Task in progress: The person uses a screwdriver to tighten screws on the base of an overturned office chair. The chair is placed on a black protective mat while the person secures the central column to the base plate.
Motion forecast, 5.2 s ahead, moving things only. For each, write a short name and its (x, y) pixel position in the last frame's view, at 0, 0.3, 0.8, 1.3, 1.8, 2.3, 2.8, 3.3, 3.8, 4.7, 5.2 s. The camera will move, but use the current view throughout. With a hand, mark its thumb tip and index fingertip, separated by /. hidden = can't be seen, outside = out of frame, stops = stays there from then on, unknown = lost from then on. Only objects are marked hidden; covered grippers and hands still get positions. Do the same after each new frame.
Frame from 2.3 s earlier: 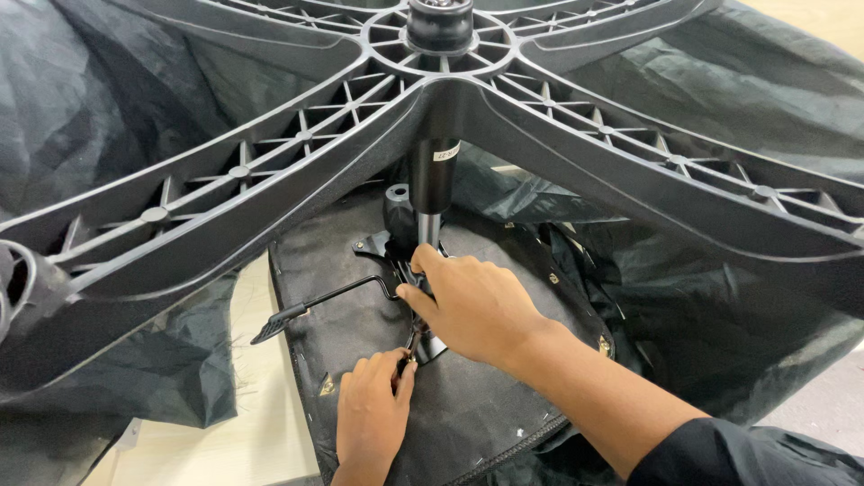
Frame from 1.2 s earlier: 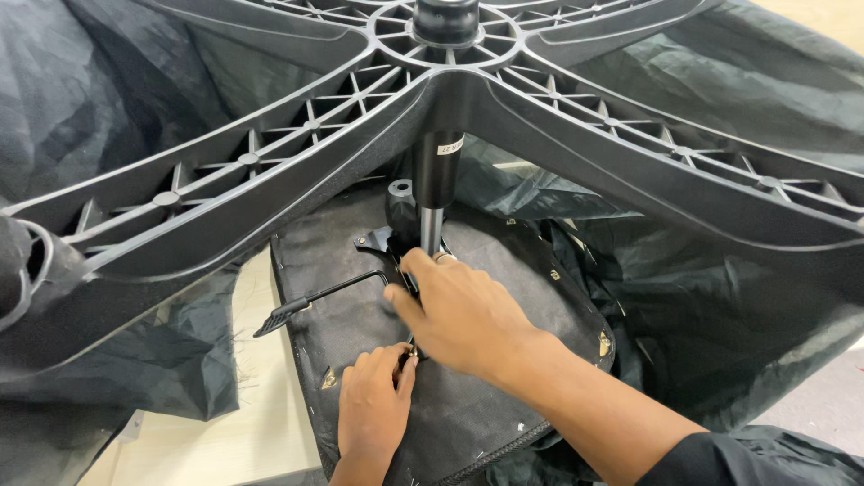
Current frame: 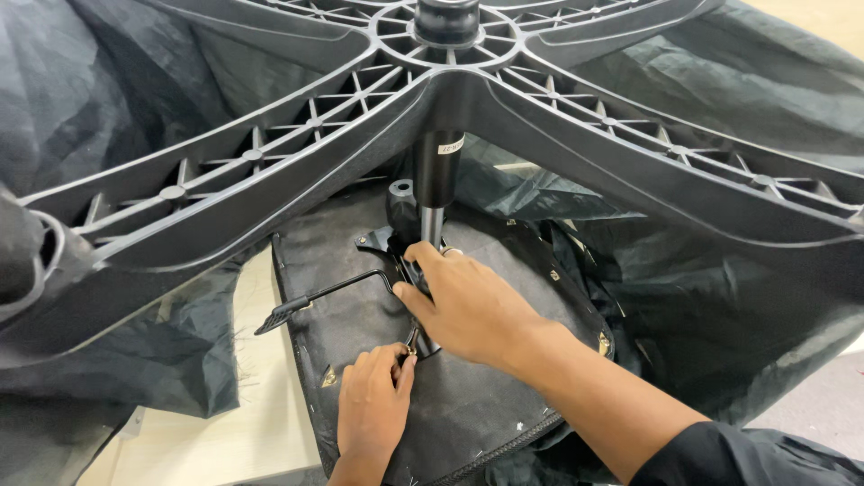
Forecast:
black-handled screwdriver: (420, 316) (420, 303) (416, 315) (415, 310) (419, 311) (417, 305) (414, 297) (420, 295) (418, 298) (425, 301) (416, 303)
right hand: (404, 291)/(417, 259) (407, 301)/(400, 267) (401, 296)/(413, 246) (411, 329)/(382, 284) (400, 292)/(433, 274) (387, 306)/(396, 277) (405, 303)/(403, 275) (404, 304)/(411, 266) (405, 309)/(417, 267) (421, 317)/(409, 276) (398, 317)/(404, 291)

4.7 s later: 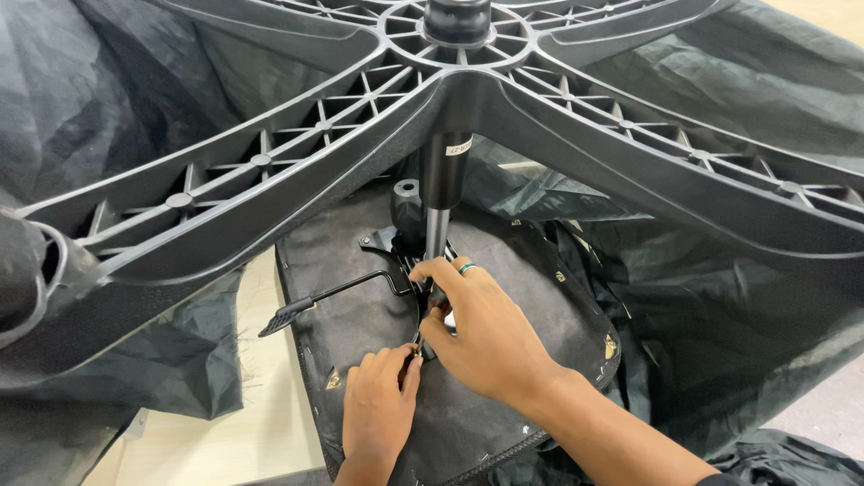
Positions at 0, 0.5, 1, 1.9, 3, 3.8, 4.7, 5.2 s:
black-handled screwdriver: (433, 304) (425, 306) (430, 303) (429, 302) (432, 301) (424, 322) (431, 301) (423, 304)
right hand: (429, 321)/(417, 279) (406, 319)/(412, 294) (414, 308)/(423, 291) (408, 314)/(414, 263) (421, 300)/(426, 269) (408, 298)/(433, 272) (427, 303)/(441, 259) (415, 319)/(406, 289)

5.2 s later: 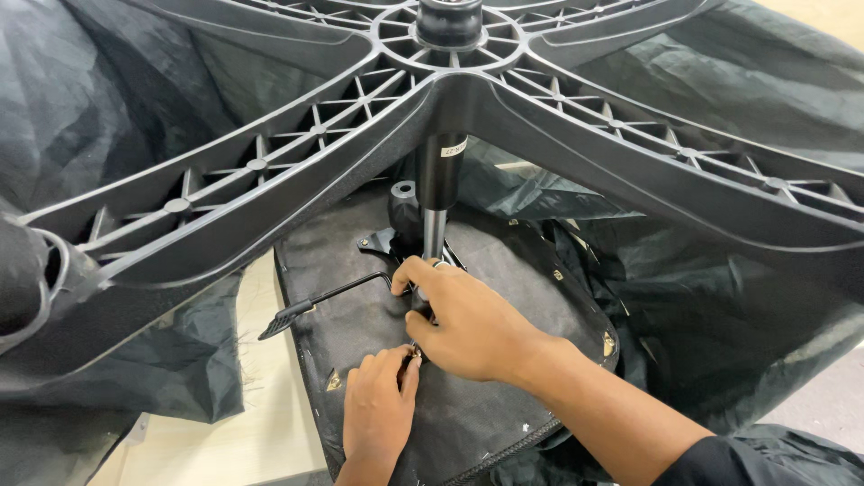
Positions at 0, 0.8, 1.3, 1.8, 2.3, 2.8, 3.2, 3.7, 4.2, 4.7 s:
right hand: (414, 320)/(404, 290) (403, 306)/(426, 296) (423, 301)/(429, 265) (398, 295)/(410, 283) (401, 294)/(431, 276) (414, 312)/(413, 279) (426, 309)/(422, 275) (419, 320)/(412, 308) (410, 300)/(439, 292) (418, 322)/(429, 298)

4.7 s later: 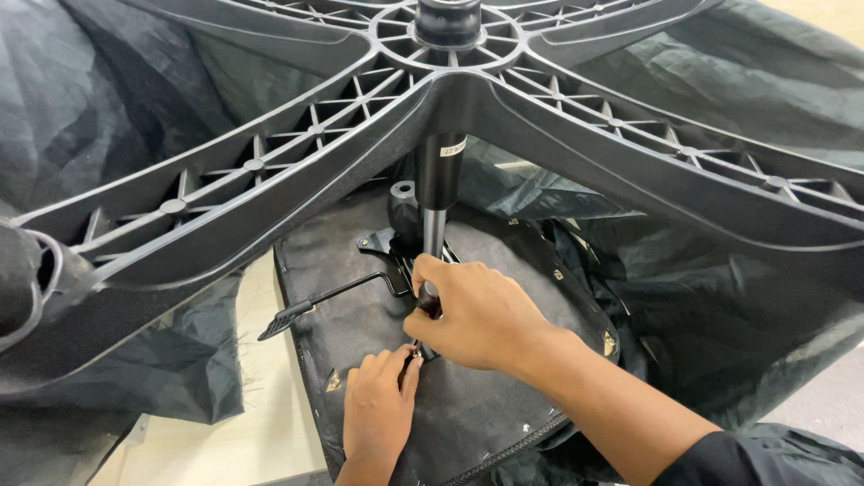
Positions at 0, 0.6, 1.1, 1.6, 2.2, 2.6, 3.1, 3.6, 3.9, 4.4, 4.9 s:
right hand: (417, 320)/(428, 296) (429, 313)/(433, 277) (413, 297)/(419, 265) (407, 331)/(390, 271) (404, 287)/(426, 284) (418, 290)/(427, 270) (423, 306)/(423, 274) (427, 282)/(437, 270) (416, 305)/(390, 244) (411, 296)/(393, 279) (399, 290)/(402, 295)

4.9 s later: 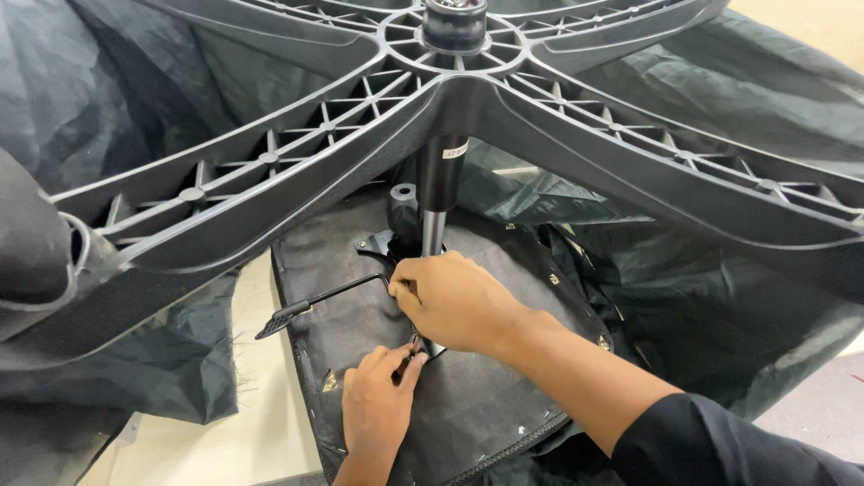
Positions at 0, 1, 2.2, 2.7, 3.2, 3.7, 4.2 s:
black-handled screwdriver: (414, 308) (414, 310) (408, 297) (416, 300) (410, 301) (406, 318) (397, 299)
right hand: (398, 289)/(400, 294) (394, 284)/(422, 264) (396, 289)/(390, 267) (402, 286)/(400, 268) (397, 280)/(395, 259) (372, 288)/(375, 257) (384, 309)/(369, 292)

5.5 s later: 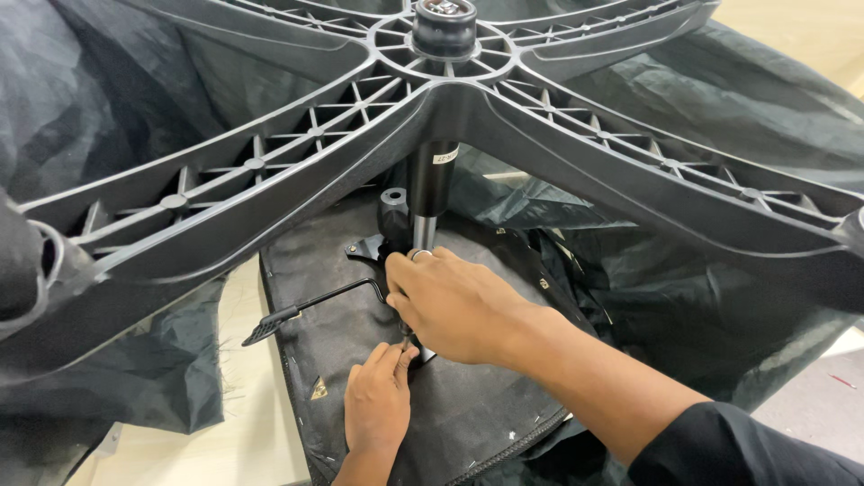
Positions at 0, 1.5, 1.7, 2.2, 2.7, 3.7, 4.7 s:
black-handled screwdriver: (405, 324) (411, 316) (415, 305) (414, 304) (408, 314) (399, 309) (406, 322)
right hand: (392, 301)/(407, 296) (398, 294)/(411, 282) (407, 293)/(403, 260) (407, 293)/(411, 263) (391, 291)/(400, 264) (391, 310)/(401, 289) (380, 289)/(422, 275)

